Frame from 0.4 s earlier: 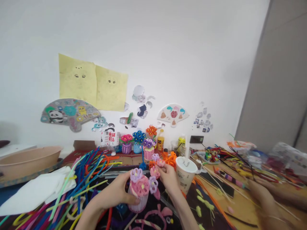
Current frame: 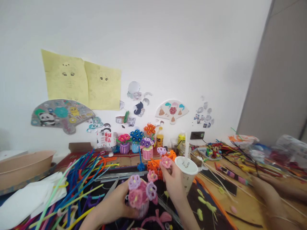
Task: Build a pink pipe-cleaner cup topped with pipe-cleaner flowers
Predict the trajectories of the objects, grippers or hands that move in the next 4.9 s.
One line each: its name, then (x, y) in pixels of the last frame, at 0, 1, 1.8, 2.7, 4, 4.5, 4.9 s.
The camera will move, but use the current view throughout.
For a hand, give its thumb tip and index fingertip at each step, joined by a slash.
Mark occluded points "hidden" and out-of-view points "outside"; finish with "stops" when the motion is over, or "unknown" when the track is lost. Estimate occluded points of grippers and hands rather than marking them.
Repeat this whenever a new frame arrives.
purple pipe-cleaner flower: (162, 151) (132, 163) hidden (131, 165) (148, 164) (152, 163) (152, 165)
pink pipe-cleaner flower: (166, 162) (172, 190) (162, 176) (161, 178) (162, 179) (166, 175) (163, 176)
left hand: (136, 217)/(145, 180) (141, 173)/(140, 178) unknown
right hand: (162, 163)/(160, 165) (157, 175)/(150, 177) (151, 169)/(147, 169) (149, 172)/(145, 173) (149, 172)/(145, 174) (150, 171)/(148, 175) (148, 172)/(147, 174)

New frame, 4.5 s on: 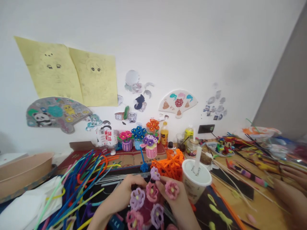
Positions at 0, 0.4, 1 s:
purple pipe-cleaner flower: (155, 173) (154, 174) (141, 178)
left hand: (147, 195)/(147, 201) (143, 193)/(140, 202) (149, 194)/(140, 205)
right hand: (153, 183)/(151, 185) (150, 187)/(149, 187) (153, 185)/(152, 194)

